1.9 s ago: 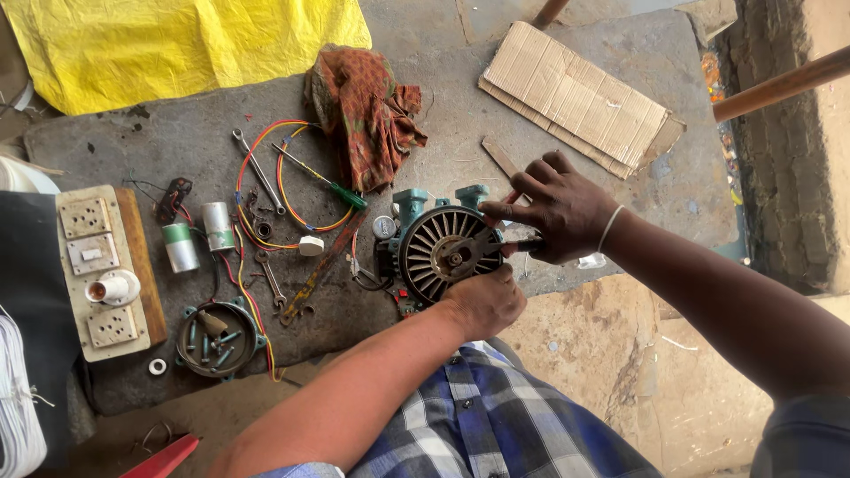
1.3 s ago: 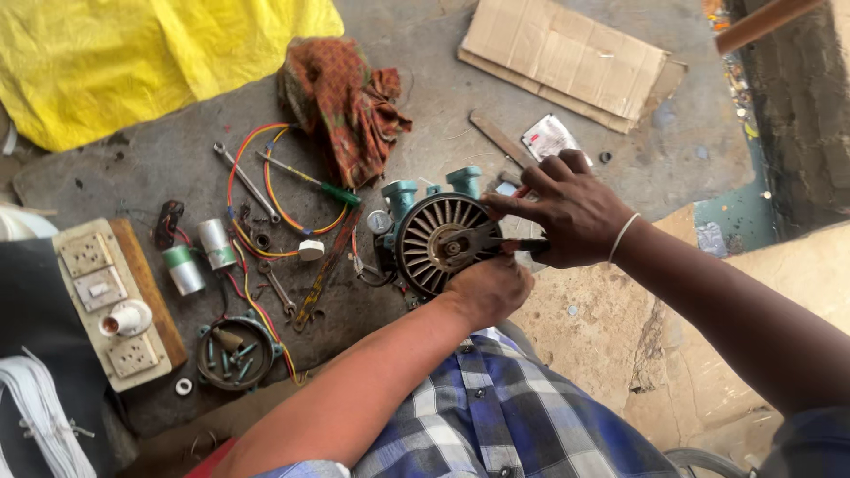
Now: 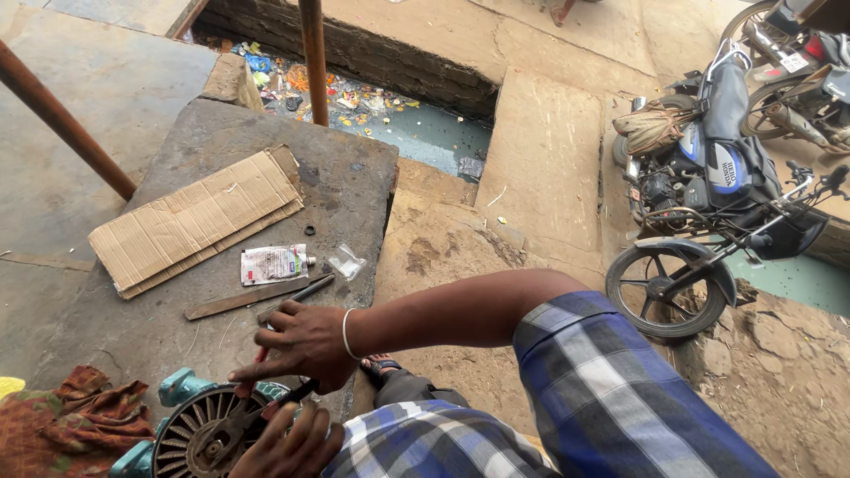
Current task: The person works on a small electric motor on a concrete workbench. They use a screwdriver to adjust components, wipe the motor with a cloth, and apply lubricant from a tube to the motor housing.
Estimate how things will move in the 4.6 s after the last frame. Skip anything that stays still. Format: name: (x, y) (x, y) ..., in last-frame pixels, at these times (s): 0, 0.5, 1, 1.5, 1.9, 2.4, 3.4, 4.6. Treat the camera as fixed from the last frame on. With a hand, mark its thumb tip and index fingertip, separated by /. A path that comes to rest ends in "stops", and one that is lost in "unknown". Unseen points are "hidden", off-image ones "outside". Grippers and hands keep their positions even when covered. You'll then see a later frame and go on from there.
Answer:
red-handled pliers: (250, 412) (272, 385) (265, 402) (266, 421) (259, 414) (246, 259) (208, 273) (208, 273)
dark metal rod: (311, 288) (311, 288) (311, 288) (311, 288) (311, 288) (311, 288) (251, 238) (251, 273)
teal pump motor with finned impeller: (209, 439) (230, 438) (253, 419) (261, 432) (246, 433) (224, 430) (213, 416) (216, 408)
left hand: (324, 438)/(326, 413) (342, 434)/(366, 409) (331, 450)/(329, 453) (337, 447)/(329, 440) (336, 448)/(327, 443) (308, 402)/(308, 382) (170, 447)/outside (174, 441)/(130, 459)
right hand: (315, 386)/(230, 382) (332, 382)/(255, 355) (327, 381)/(247, 366) (325, 407)/(255, 382) (309, 399)/(236, 368) (274, 276)/(247, 245) (238, 285)/(206, 274) (192, 403)/(163, 414)

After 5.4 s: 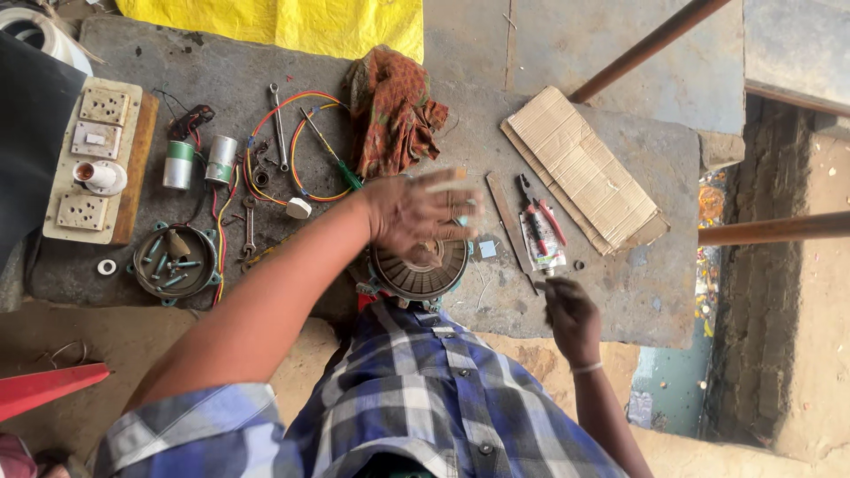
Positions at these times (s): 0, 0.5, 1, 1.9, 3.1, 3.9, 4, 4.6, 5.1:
dark metal rod: (545, 287) (554, 256) (474, 274) (522, 274) (515, 280) (457, 245) (500, 254) (524, 227) (521, 265)
teal pump motor with finned impeller: (420, 256) (421, 248) (417, 249) (421, 248) (420, 244) (420, 244) (420, 244) (420, 244) (428, 241)
left hand: (446, 254)/(484, 223) (446, 259)/(474, 212) (329, 209)/(326, 182) (461, 304)/(490, 260) (340, 176)/(334, 145) (311, 180)/(305, 152) (316, 174)/(308, 144) (405, 206)/(395, 158) (472, 214)/(424, 166)
right hand: (547, 292)/(545, 279) (545, 291)/(555, 267) (480, 286)/(478, 290) (522, 287)/(530, 297) (516, 304)/(515, 302) (483, 294)/(494, 294) (492, 285)/(499, 278) (516, 259)/(511, 269) (522, 275)/(527, 288)

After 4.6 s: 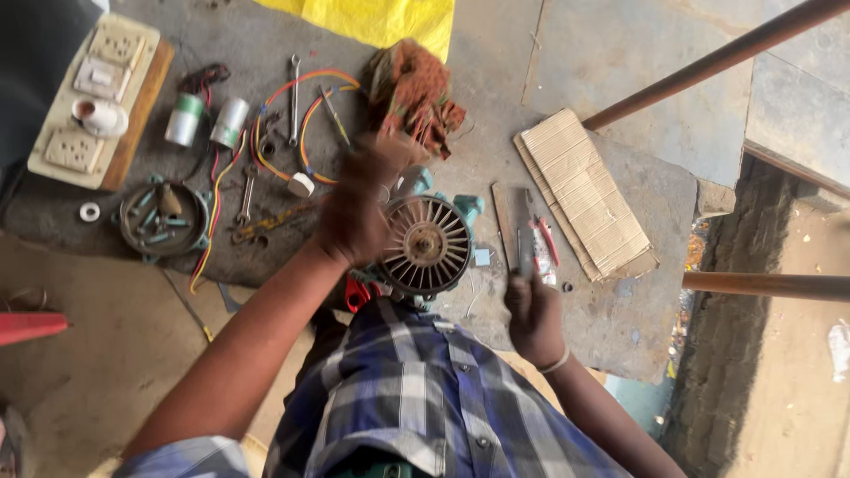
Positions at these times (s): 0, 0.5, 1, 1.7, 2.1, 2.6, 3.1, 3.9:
dark metal rod: (523, 246) (511, 282) (497, 256) hidden hidden hidden (492, 249) (492, 249)
thin black rubber O-ring: hidden hidden hidden hidden hidden hidden (320, 230) (447, 254)
left hand: (418, 205)/(416, 156) (481, 224)/(442, 168) (458, 220)/(421, 179) (124, 223)/(124, 223) (120, 211)/(115, 206) (171, 160)/(162, 136) (317, 214)/(326, 180) (385, 241)/(390, 223)
right hand: (513, 276)/(505, 284) (511, 292)/(514, 306) (502, 273)/(521, 244) (484, 292)/(495, 284) (435, 345)/(450, 334) (464, 346)/(479, 335) (514, 306)/(520, 283) (453, 298)/(472, 267)

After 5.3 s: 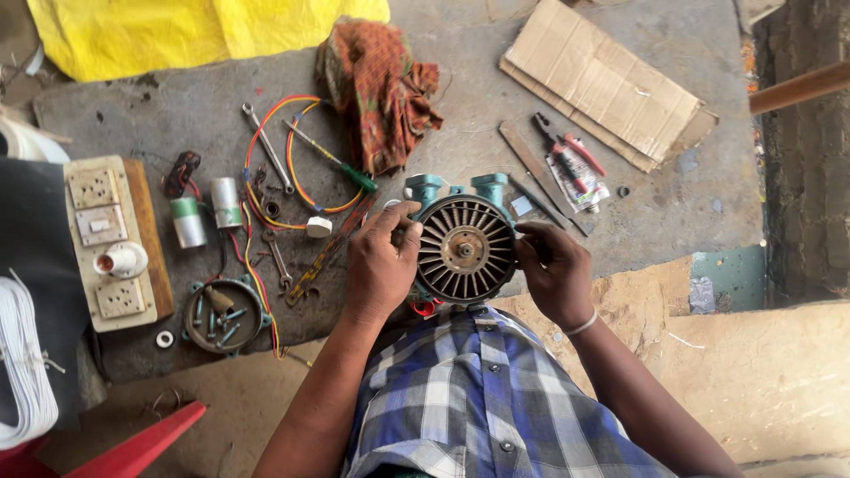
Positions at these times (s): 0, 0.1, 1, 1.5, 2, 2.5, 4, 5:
left hand: (418, 226)/(414, 207) (418, 221)/(417, 205) (422, 210)/(430, 176) (424, 210)/(434, 175) (424, 207)/(441, 179) (418, 206)/(428, 165) (394, 202)/(391, 187) (406, 251)/(402, 235)
right hand: (519, 244)/(519, 228) (516, 237)/(519, 223) (488, 218)/(486, 207) (472, 205)/(475, 197) (470, 207)/(476, 201) (466, 202)/(472, 198) (445, 202)/(451, 200) (439, 218)/(438, 218)

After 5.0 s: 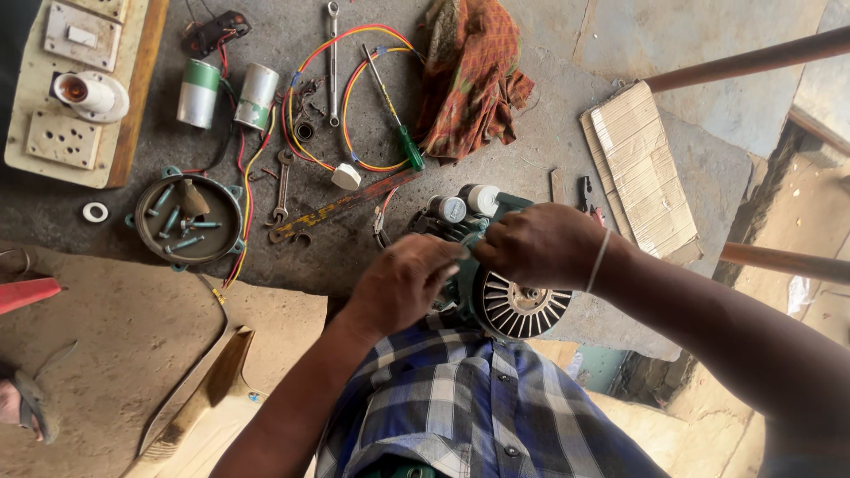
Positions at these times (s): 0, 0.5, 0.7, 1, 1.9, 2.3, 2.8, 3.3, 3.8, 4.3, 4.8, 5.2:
teal pump motor with finned impeller: (511, 285) (516, 287) (517, 283) (514, 282) (497, 268) (492, 268) (494, 271) (515, 285) (488, 277) (474, 276) (481, 288) (501, 291)
left hand: (458, 267)/(464, 251) (454, 283)/(479, 270) (455, 290)/(470, 274) (451, 323)/(462, 299) (466, 333)/(482, 324) (497, 338)/(508, 318) (530, 330)/(525, 293) (550, 320)/(526, 286) (515, 328)/(523, 276) (497, 237)/(505, 172) (386, 244)/(378, 190) (377, 241)/(371, 192)
right hand: (493, 247)/(494, 246) (473, 244)/(473, 220) (518, 246)/(523, 222) (611, 290)/(620, 279) (628, 327)/(633, 316) (628, 334)/(632, 323) (633, 345)/(635, 333) (618, 348)/(620, 335) (514, 285)/(526, 272) (518, 265)/(536, 253) (521, 258)/(548, 242) (529, 254)/(557, 222)

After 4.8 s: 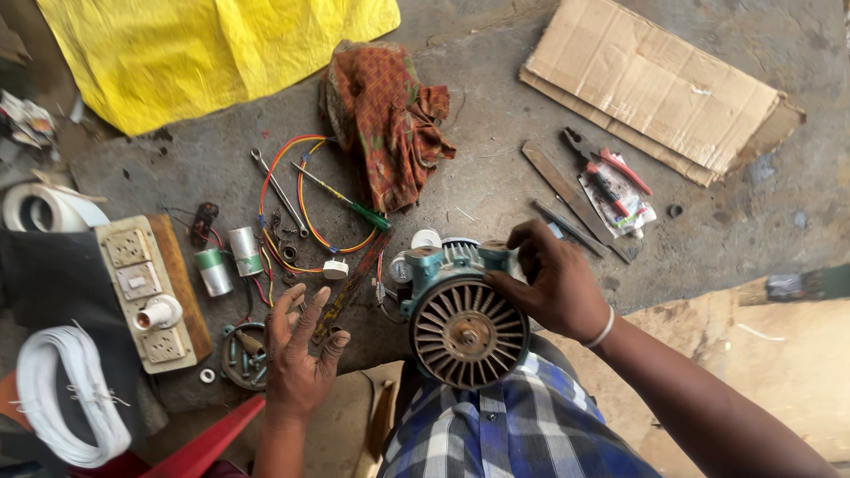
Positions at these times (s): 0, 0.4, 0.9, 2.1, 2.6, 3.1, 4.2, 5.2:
left hand: (348, 335)/(325, 291) (349, 330)/(331, 287) (366, 322)/(362, 304) (422, 304)/(418, 290) (436, 295)/(447, 283) (465, 290)/(470, 281) (495, 290)/(486, 289) (491, 383)/(388, 324)
right hand: (491, 279)/(515, 247) (483, 279)/(494, 235) (528, 278)/(524, 234) (520, 344)/(537, 314) (529, 333)/(533, 313) (540, 334)/(543, 317) (501, 316)/(516, 284) (514, 347)/(535, 282)

